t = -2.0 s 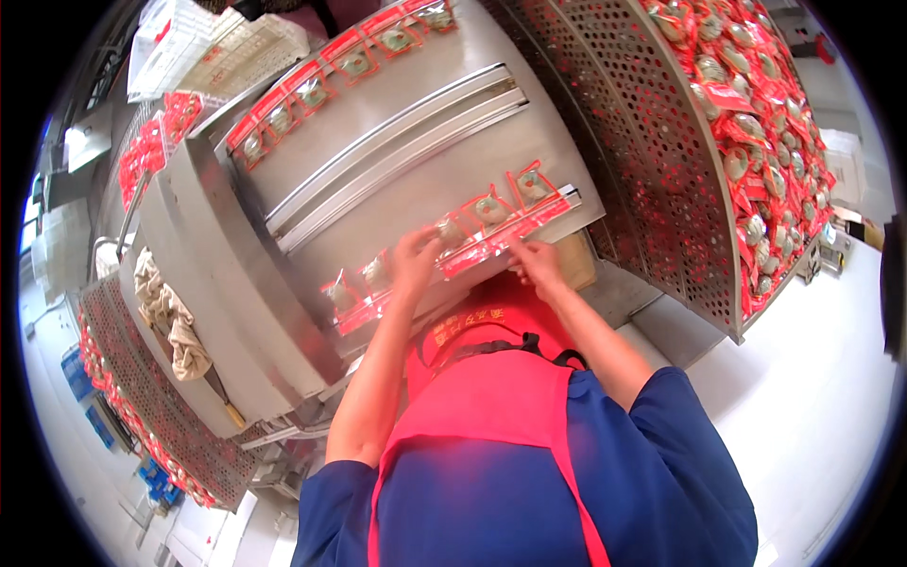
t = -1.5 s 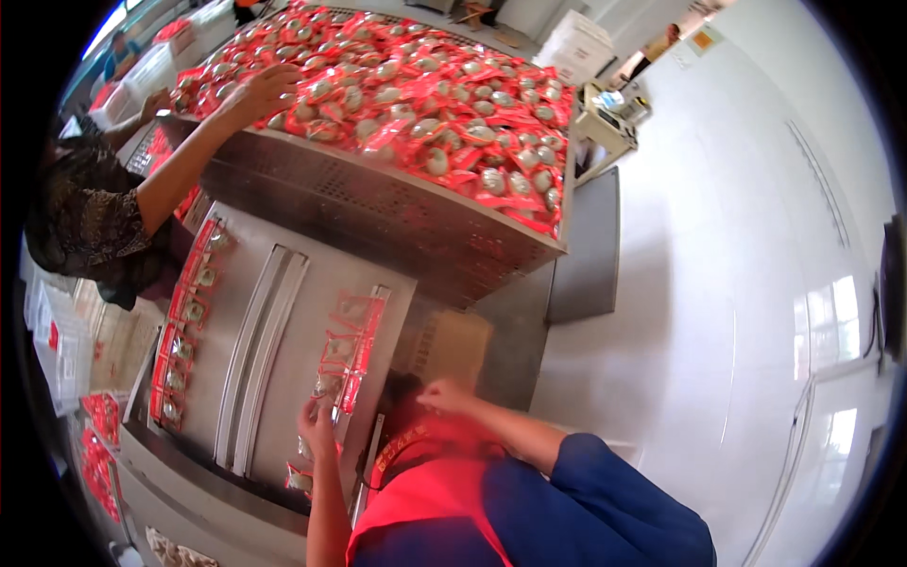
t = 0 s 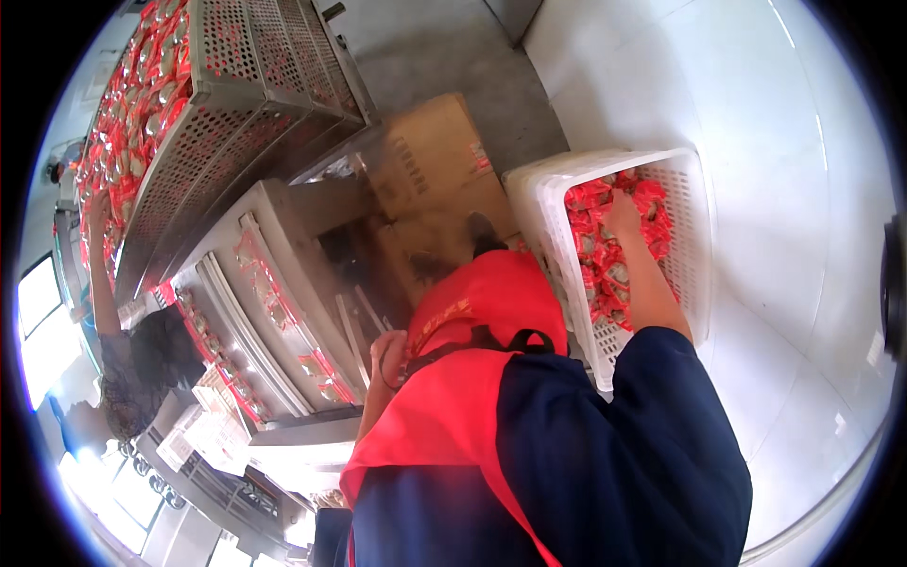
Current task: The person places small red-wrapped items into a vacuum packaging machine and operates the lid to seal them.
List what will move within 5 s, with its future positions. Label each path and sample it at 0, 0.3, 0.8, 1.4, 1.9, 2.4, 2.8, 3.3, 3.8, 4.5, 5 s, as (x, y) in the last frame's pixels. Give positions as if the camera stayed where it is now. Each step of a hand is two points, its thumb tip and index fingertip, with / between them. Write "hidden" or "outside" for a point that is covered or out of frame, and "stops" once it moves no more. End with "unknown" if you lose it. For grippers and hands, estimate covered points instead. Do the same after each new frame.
red-wrapped food packet: (618, 203) (629, 215) (398, 295) (332, 354) (311, 349) (306, 332) (306, 334) (302, 339) (310, 336) (314, 332) (306, 340)
left hand: (402, 334)/(405, 337) (415, 333)/(419, 337) (368, 299)/(400, 280) (320, 370)/(326, 354) (326, 360)/(330, 356) (317, 341)/(319, 342) (317, 343)/(317, 342) (311, 347)/(313, 345) (318, 346)/(319, 344) (322, 348)/(322, 345) (340, 340)/(346, 345)
right hand: (607, 208)/(612, 197) (615, 235)/(620, 220) (424, 304)/(416, 306) (336, 343)/(342, 340) (308, 342)/(311, 340) (294, 316)/(295, 317) (296, 317)/(296, 317) (294, 322)/(294, 323) (302, 318)/(301, 319) (302, 317)/(301, 314) (315, 328)/(310, 329)

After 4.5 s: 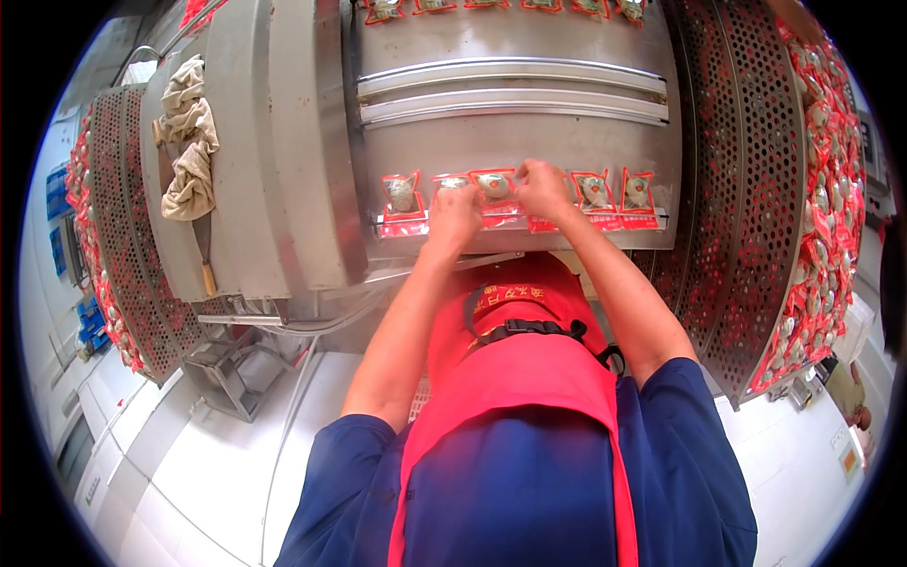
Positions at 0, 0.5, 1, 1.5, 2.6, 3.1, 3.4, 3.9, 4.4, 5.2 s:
steel vacuum sealer lid: (255, 156) (255, 156) (255, 156) (255, 156) (234, 154) (271, 120) (265, 116) (249, 112) (246, 111) (256, 116)
left hand: (472, 201)/(475, 199) (485, 259)/(473, 257) (440, 228)/(441, 233) (430, 232)/(433, 232) (232, 325)/(225, 308) (229, 295)/(221, 296) (227, 277)/(226, 284) (212, 286)/(217, 284) (222, 334)/(201, 327) (252, 355)/(242, 351)
right hand: (521, 186)/(521, 177) (511, 229)/(511, 220) (508, 233)/(507, 231) (498, 258)/(498, 258) (528, 320)/(532, 316) (552, 314)/(557, 306) (741, 337)/(755, 340) (803, 265)/(824, 263) (805, 246)/(813, 232) (465, 427)/(452, 435)

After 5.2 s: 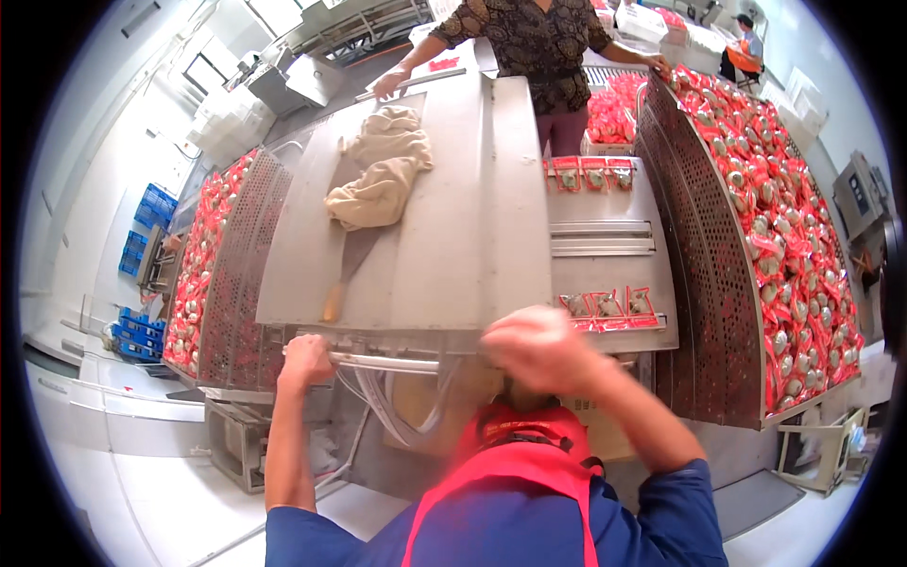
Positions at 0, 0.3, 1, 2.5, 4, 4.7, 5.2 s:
steel vacuum sealer lid: (408, 213) (448, 212) (588, 247) (176, 262) stops
bunch of sealed red packets: hidden hidden (356, 308) (356, 308) (334, 298) (193, 273) (176, 340)
left hand: (333, 360)/(325, 356) (358, 358)/(355, 354) (524, 370)/(521, 365) (353, 449)/(356, 453) (328, 291)/(337, 286) (185, 279)/(184, 273) (178, 344)/(175, 347)
right hand: (511, 349)/(503, 338) (434, 371)/(435, 364) (590, 370)/(592, 367) (422, 328)/(432, 306) (336, 287)/(340, 288) (195, 265)/(198, 262) (172, 332)/(170, 327)

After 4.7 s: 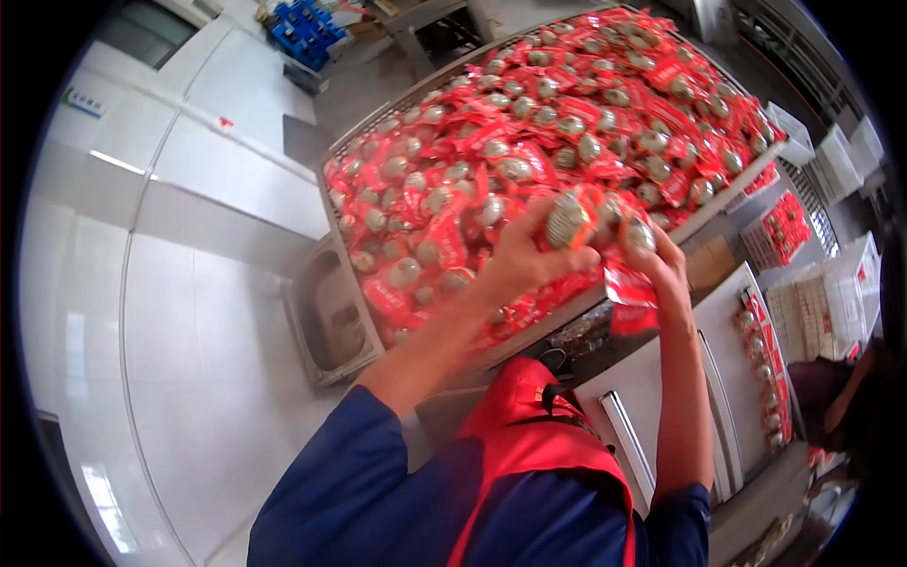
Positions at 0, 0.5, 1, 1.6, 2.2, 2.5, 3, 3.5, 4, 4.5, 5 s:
bunch of sealed red packets: (604, 238) (389, 220) (400, 215) (410, 224) (416, 220) (416, 220) hidden hidden hidden hidden hidden
left hand: (591, 257)/(585, 211) (392, 249)/(374, 227) (402, 256)/(350, 226) (426, 279)/(404, 243) (426, 299)/(411, 256) (394, 234)/(377, 207) (456, 233)/(460, 201) (485, 241)/(486, 219) (489, 226)/(482, 218) (473, 226)/(459, 225) (462, 272)/(443, 237)
right hand: (636, 255)/(624, 219) (398, 218)/(395, 188) (428, 221)/(427, 169) (461, 231)/(462, 210) (503, 264)/(492, 254) (523, 262)/(517, 255) (612, 362)/(613, 355) (590, 390)/(591, 386) (588, 441)/(590, 438) (577, 465)/(579, 462) (571, 477)/(574, 474)

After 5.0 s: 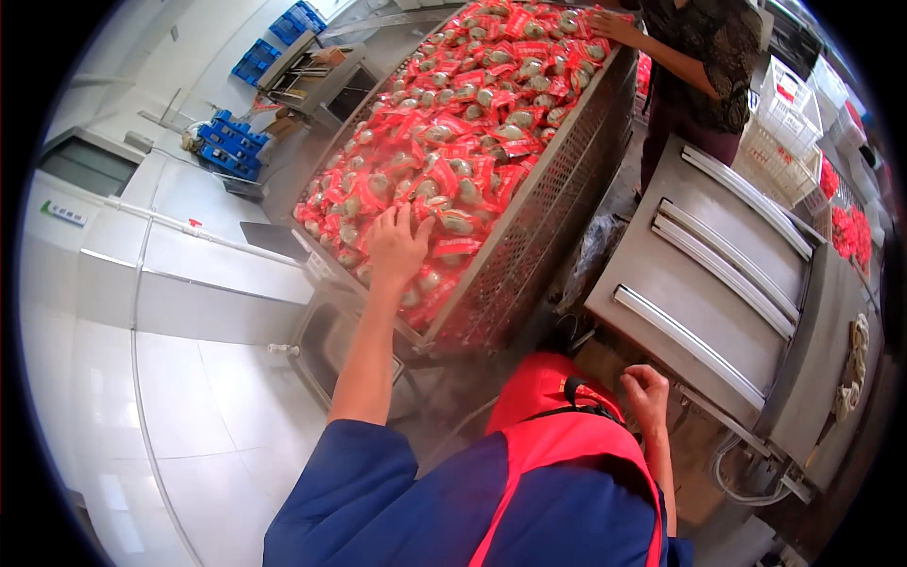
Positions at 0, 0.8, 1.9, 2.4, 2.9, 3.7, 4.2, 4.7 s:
left hand: (427, 222)/(402, 204) (368, 179)/(358, 172) (565, 388)/(560, 378) (611, 383)/(601, 378) (619, 386)/(612, 380) (620, 439)/(611, 433) (636, 456)/(629, 450) (677, 454)/(669, 449)
right hand: (626, 376)/(626, 372) (606, 451)/(605, 451) (606, 490)/(604, 491) (629, 530)/(633, 529) outside outside outside outside

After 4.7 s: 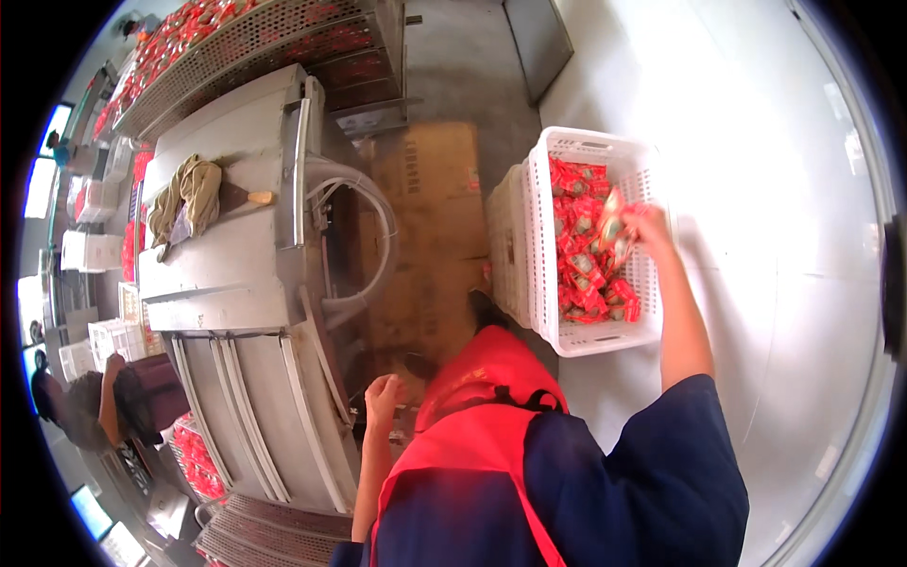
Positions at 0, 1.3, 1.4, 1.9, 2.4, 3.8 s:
handful of red-wrapped packets: (612, 231) (604, 238) (616, 225) (578, 123) (279, 378) (280, 460)
left hand: (395, 379)/(400, 381) (443, 404)/(442, 406) (435, 392)/(435, 394) (414, 374)/(417, 372) (308, 424)/(319, 399) (299, 467)/(304, 452)
right hand: (624, 217)/(624, 219) (618, 224)/(618, 224) (633, 216)/(633, 216) (579, 121)/(572, 117) (278, 366)/(277, 366) (268, 473)/(267, 467)

